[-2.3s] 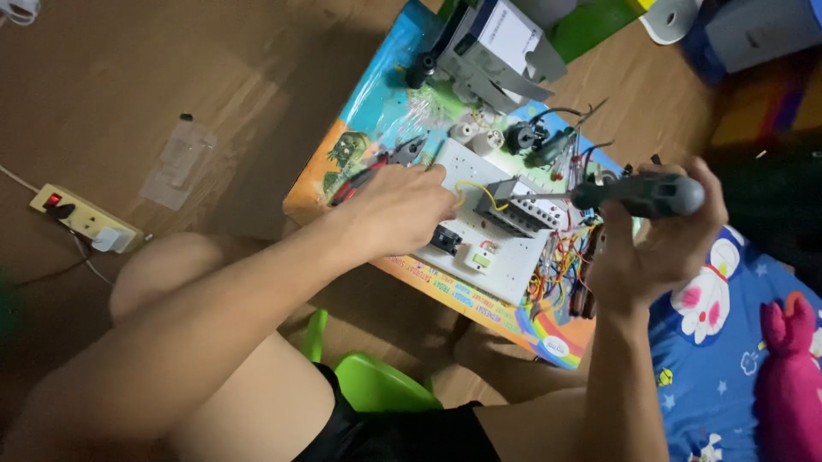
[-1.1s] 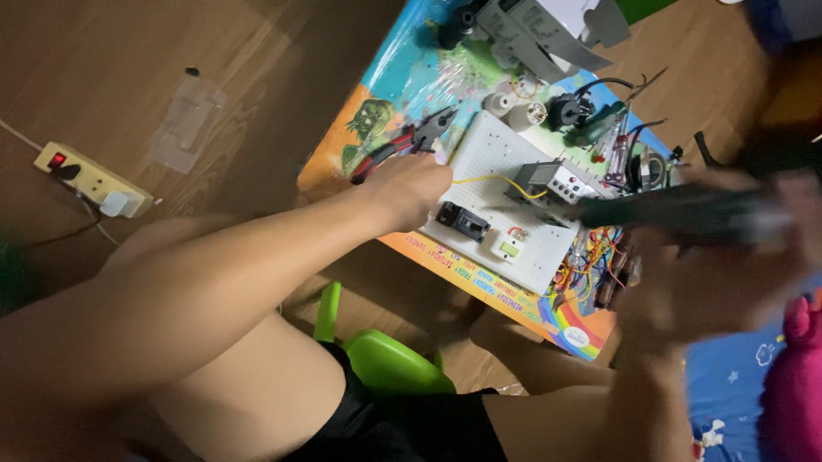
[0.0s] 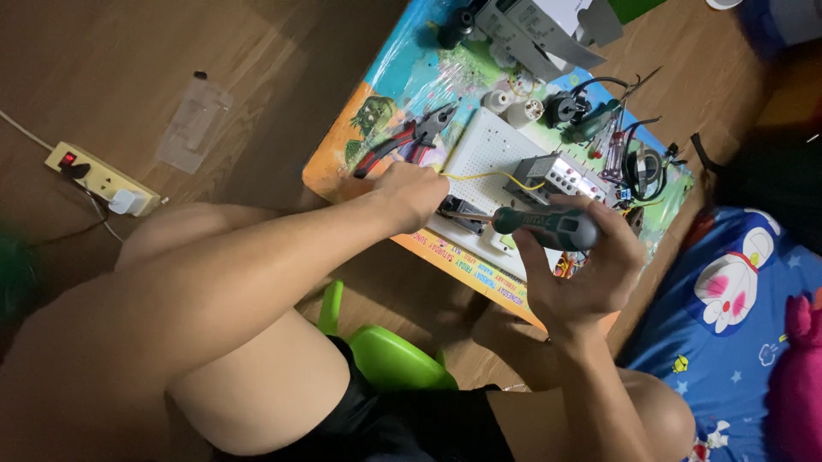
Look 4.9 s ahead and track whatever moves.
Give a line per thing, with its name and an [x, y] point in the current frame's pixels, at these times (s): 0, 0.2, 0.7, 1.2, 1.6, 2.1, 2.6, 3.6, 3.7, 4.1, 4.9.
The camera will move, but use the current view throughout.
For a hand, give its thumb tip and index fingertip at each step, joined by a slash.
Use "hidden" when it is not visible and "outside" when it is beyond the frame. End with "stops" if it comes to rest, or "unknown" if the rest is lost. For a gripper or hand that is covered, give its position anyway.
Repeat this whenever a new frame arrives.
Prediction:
large green and grey screwdriver: [527, 223] [525, 228] [521, 223] [530, 223] [533, 231] [550, 236] [540, 235] [529, 243] [529, 244] [527, 239] [556, 258]
left hand: [408, 196]/[425, 205] [412, 202]/[426, 203] [413, 197]/[427, 205] [422, 193]/[430, 199] [427, 190]/[432, 185] [423, 195]/[423, 198] [421, 197]/[427, 199] [425, 200]/[431, 198] stops
right hand: [521, 229]/[594, 216] [511, 244]/[600, 222] [533, 240]/[594, 207] [573, 236]/[588, 206] [574, 248]/[595, 213] [596, 256]/[595, 221] [591, 260]/[592, 217] [552, 266]/[577, 242] [553, 265]/[579, 243] [570, 259]/[576, 239] [578, 270]/[595, 240]

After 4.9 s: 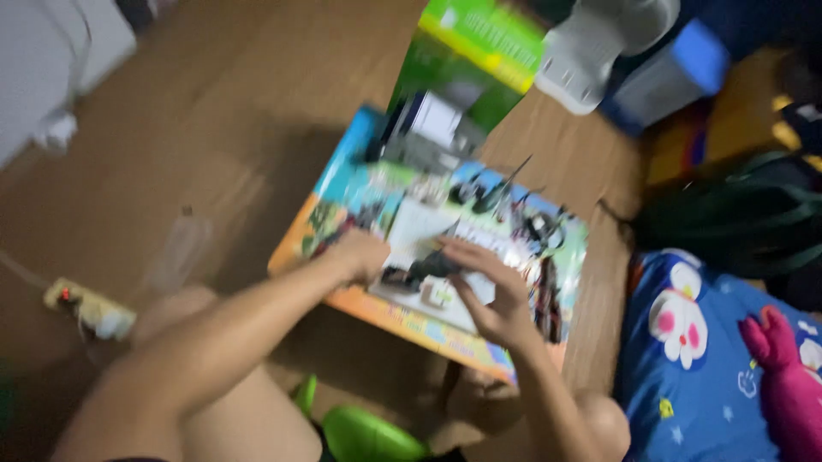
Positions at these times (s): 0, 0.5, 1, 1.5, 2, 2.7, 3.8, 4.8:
large green and grey screwdriver: [428, 267] [436, 318] [453, 317] [451, 309] [445, 291] [433, 272] [430, 273] [429, 281]
left hand: [370, 273]/[375, 267] [371, 274]/[374, 278] [368, 280]/[375, 281] [366, 280]/[378, 280] [375, 288]/[369, 283] [367, 265]/[372, 276] [377, 273]/[380, 266] [377, 278]/[376, 273]
right hand: [448, 275]/[443, 248] [428, 324]/[426, 310] [454, 317]/[450, 296] [453, 306]/[452, 285] [452, 294]/[454, 273] [451, 278]/[477, 240] [448, 282]/[451, 256] [433, 292]/[441, 264]

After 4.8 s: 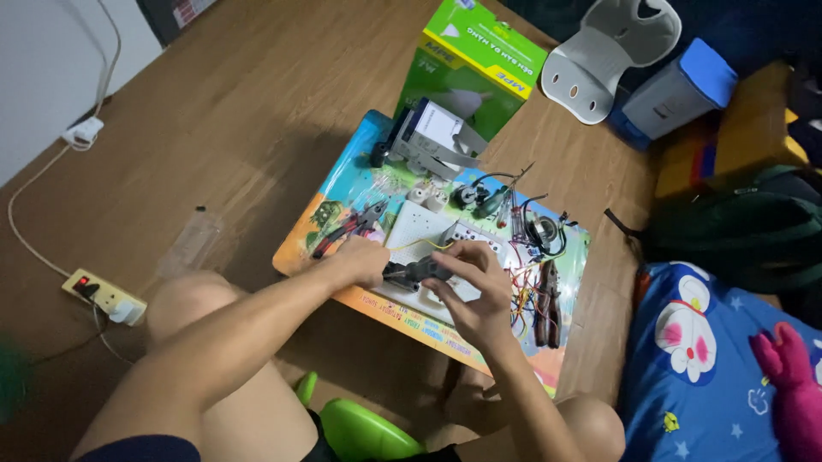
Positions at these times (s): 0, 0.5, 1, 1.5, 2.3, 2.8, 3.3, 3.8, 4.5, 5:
right hand: [425, 281]/[433, 253] [452, 269]/[446, 239] [441, 272]/[438, 241] [433, 266]/[439, 238] [443, 271]/[444, 242] [429, 262]/[455, 239] [434, 277]/[439, 251] [430, 267]/[445, 243] [439, 270]/[441, 242] [418, 269]/[442, 245]

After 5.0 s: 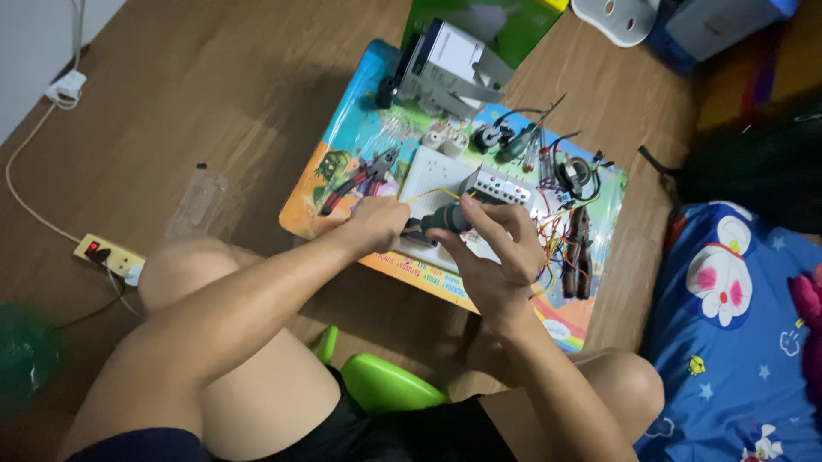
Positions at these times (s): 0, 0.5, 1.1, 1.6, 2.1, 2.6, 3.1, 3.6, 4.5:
large green and grey screwdriver: [439, 221] [422, 232] [440, 214] [444, 215] [442, 216] [441, 223] [450, 216] [444, 229] [452, 215]
left hand: [392, 234]/[394, 225] [394, 236]/[397, 224] [392, 238]/[395, 226] [392, 235]/[393, 225] [392, 237]/[394, 224] [392, 232]/[404, 209] [406, 238]/[408, 219] stops
right hand: [437, 225]/[466, 197] [429, 252]/[424, 226] [432, 220]/[464, 195] [445, 224]/[461, 201] [432, 218]/[459, 185] [440, 239]/[447, 199] [441, 216]/[467, 189] [451, 242]/[444, 209] [439, 216]/[458, 184]

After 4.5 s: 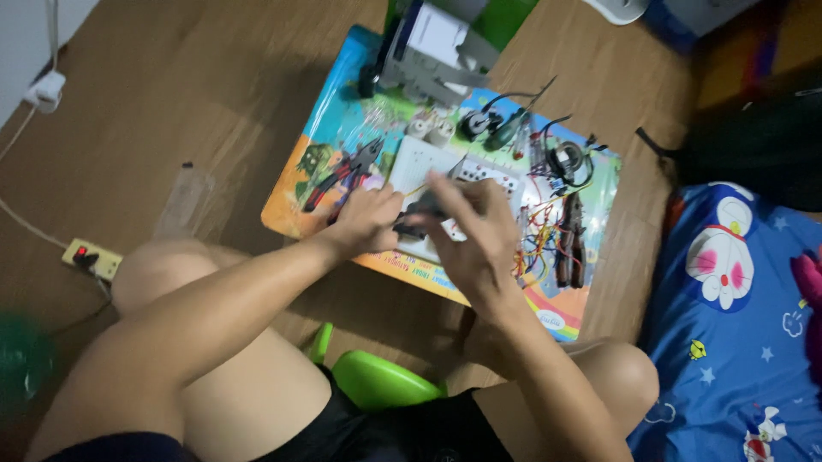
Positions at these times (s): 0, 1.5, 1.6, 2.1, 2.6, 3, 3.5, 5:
large green and grey screwdriver: [426, 207] [406, 236] [413, 228] [406, 220] [420, 218] [417, 216] [380, 250] [432, 215]
left hand: [391, 230]/[394, 209] [399, 227]/[401, 213] [394, 235]/[403, 208] [406, 237]/[396, 211] [375, 228]/[390, 211] [397, 237]/[395, 208] [393, 206]/[395, 208] [403, 238]/[390, 213]
right hand: [414, 209]/[430, 174] [398, 252]/[383, 215] [408, 240]/[400, 203] [392, 215]/[408, 182] [421, 232]/[417, 186] [403, 228]/[411, 191] [361, 253]/[375, 221] [404, 219]/[440, 184]

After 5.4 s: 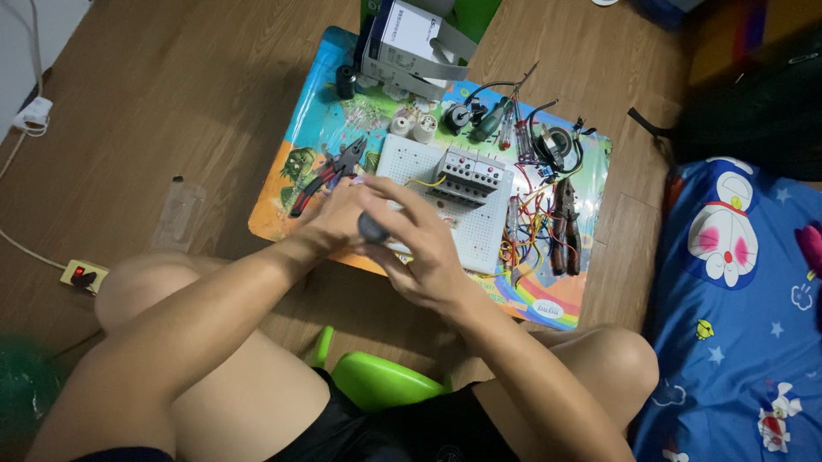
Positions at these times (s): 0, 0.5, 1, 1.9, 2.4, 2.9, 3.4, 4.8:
large green and grey screwdriver: [374, 226] [371, 232] [463, 189] [568, 183] [600, 172] [548, 233] [476, 268] [512, 268]
short yellow wire: hidden hidden hidden hidden hidden [497, 261] [421, 286] [454, 156]
left hand: [398, 221]/[387, 211] [380, 236]/[381, 210] [375, 239]/[384, 203] [399, 353]/[422, 321] [410, 333]/[424, 303] [464, 185]/[470, 179] [466, 214]/[473, 205] [446, 168]/[451, 168]
right hand: [353, 244]/[356, 196] [345, 245]/[356, 207] [462, 193]/[485, 155] [542, 181]/[558, 182] [575, 143]/[582, 136] [508, 208]/[520, 184] [429, 264]/[441, 239] [483, 228]/[498, 233]

